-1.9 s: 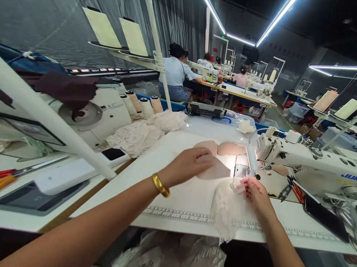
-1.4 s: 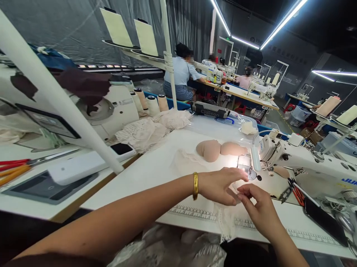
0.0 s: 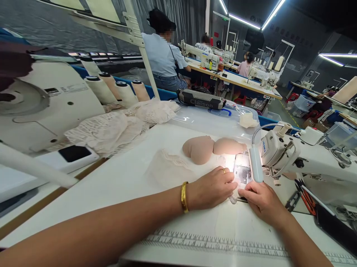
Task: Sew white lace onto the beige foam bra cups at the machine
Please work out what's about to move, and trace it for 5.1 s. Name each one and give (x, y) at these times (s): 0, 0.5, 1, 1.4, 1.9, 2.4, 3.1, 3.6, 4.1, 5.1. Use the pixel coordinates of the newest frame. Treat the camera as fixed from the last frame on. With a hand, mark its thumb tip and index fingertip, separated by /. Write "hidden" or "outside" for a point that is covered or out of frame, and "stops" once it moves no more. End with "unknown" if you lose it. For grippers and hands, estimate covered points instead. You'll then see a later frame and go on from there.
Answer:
beige foam bra cup: hidden hidden hidden hidden hidden hidden hidden hidden (227, 194) (228, 226)
white lace piece: (225, 217) (225, 217) (226, 216) (225, 212) (227, 204) (237, 195) (241, 192) (241, 188) (222, 201) (217, 216)
left hand: (229, 190)/(226, 193) (233, 191)/(234, 192) (238, 188)/(232, 190) (240, 186)/(233, 188) (245, 183)/(241, 185) (245, 182)/(241, 185) (245, 182)/(244, 184) (243, 177)/(240, 177) (207, 191)/(221, 186) (221, 209)/(227, 206)
right hand: (250, 194)/(237, 194) (248, 195)/(238, 194) (251, 194)/(242, 195) (253, 190)/(244, 188) (255, 188)/(248, 189) (255, 188)/(248, 187) (256, 187)/(250, 191) (255, 186)/(249, 183) (238, 192)/(244, 179) (239, 220)/(249, 194)

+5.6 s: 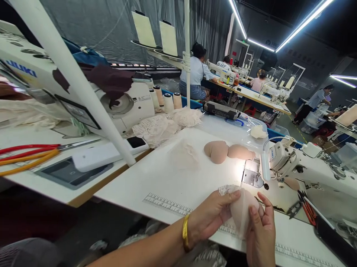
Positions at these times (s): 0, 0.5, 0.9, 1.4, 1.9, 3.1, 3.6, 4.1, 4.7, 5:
beige foam bra cup: (244, 210) (245, 208) (246, 207) (254, 196) (254, 188) (253, 179) (252, 176) (252, 172) (252, 171) (252, 174)
white lace piece: (235, 205) (237, 204) (238, 203) (244, 224) (250, 210) (254, 195) (252, 193) (257, 188) (255, 185) (251, 188)
left hand: (243, 191)/(247, 192) (244, 190)/(246, 190) (250, 194)/(251, 192) (238, 208)/(239, 216) (241, 199)/(239, 200) (242, 184)/(241, 187) (245, 182)/(241, 187) (253, 182)/(252, 185) (247, 188)/(249, 185) (245, 196)/(249, 191)
right hand: (254, 205)/(259, 194) (255, 204)/(259, 195) (254, 204)/(258, 193) (259, 195)/(252, 198) (265, 192)/(256, 192) (266, 192)/(257, 191) (264, 200)/(254, 199) (269, 189)/(262, 185) (269, 193)/(260, 182) (262, 193)/(254, 188)

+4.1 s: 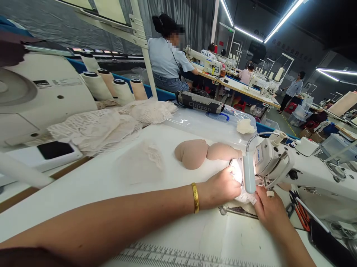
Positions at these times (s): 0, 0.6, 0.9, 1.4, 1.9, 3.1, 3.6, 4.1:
white lace piece: (244, 195) (241, 194) (236, 197) (241, 197) (239, 196) (241, 194) (232, 177) (237, 190)
left hand: (239, 189)/(238, 193) (232, 197)/(234, 194) (228, 210)/(234, 203) (223, 192)/(223, 200) (234, 190)/(232, 195) unknown
right hand: (259, 196)/(251, 191) (258, 202)/(247, 189) (250, 202)/(241, 197) (255, 198)/(245, 188) (256, 196)/(245, 186) (258, 192)/(251, 184) (253, 204)/(246, 206) (251, 199)/(245, 200)

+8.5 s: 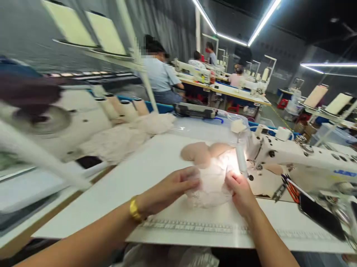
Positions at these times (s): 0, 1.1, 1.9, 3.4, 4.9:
white lace piece: (211, 185) (194, 195) (189, 213) (226, 189) (230, 185)
beige foam bra cup: hidden (218, 148) (204, 197) (231, 182) (236, 176)
left hand: (197, 181)/(197, 183) (219, 157)/(222, 150) (200, 190)/(199, 187) (226, 182)/(221, 188) (232, 177)/(236, 177)
right hand: (222, 173)/(222, 184) (221, 177)/(220, 186) (215, 191)/(218, 189) (242, 187)/(233, 186) (245, 184)/(239, 186)

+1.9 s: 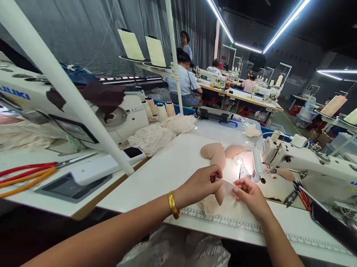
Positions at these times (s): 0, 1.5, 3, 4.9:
white lace piece: (211, 203) (240, 188) (244, 185) hidden
beige foam bra cup: (223, 191) (245, 182) (249, 177) hidden
left hand: (220, 184)/(219, 182) (241, 181)/(236, 186) (245, 177)/(249, 178) unknown
right hand: (234, 187)/(234, 186) (255, 188)/(247, 185) (257, 185)/(252, 186) unknown

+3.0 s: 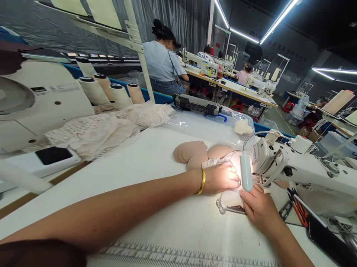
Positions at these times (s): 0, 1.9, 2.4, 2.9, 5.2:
white lace piece: (230, 197) hidden hidden (218, 243) (229, 234)
beige foam bra cup: (237, 187) hidden hidden (227, 237) (232, 211)

